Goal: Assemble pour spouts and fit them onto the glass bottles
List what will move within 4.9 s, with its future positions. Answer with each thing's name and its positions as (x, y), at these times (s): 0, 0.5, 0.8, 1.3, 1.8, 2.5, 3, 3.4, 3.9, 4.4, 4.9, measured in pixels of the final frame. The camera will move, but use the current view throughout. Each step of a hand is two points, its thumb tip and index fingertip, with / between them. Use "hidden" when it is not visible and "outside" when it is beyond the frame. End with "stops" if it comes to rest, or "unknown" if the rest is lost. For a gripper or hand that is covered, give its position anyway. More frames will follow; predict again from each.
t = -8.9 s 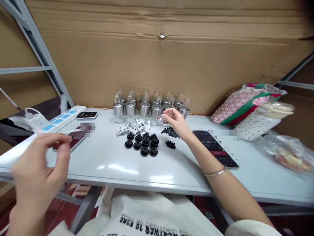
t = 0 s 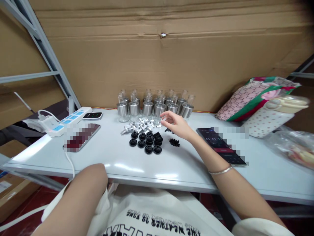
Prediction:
silver metal pour spout: (162, 122) (162, 123) (162, 122) (164, 122) (164, 126) (158, 127) (157, 124) (156, 121) (154, 119) (160, 121) (160, 122)
right hand: (161, 122)/(160, 118) (161, 121)/(160, 118) (160, 120)/(159, 120) (163, 113)/(165, 124) (158, 119)/(165, 128) (159, 116)/(162, 121) (159, 119)/(160, 120) (160, 118)/(159, 117) (169, 130)/(167, 133) (170, 138)/(169, 140) (168, 140)/(168, 140)

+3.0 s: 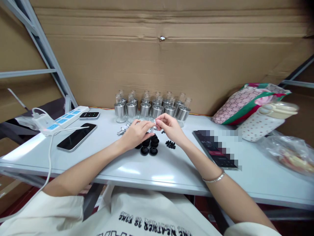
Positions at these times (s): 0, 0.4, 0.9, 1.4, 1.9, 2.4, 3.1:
small black spout tip: hidden hidden hidden hidden (163, 141) (163, 119) (162, 122)
left hand: (154, 132)/(155, 125) (151, 130)/(152, 124) (149, 127)/(151, 120) (152, 131)/(155, 125) stops
right hand: (155, 120)/(157, 122) (157, 120)/(156, 119) (166, 132)/(163, 135) (166, 140)/(165, 142) (164, 142)/(163, 142) (164, 119)/(161, 117) (163, 118)/(157, 121)

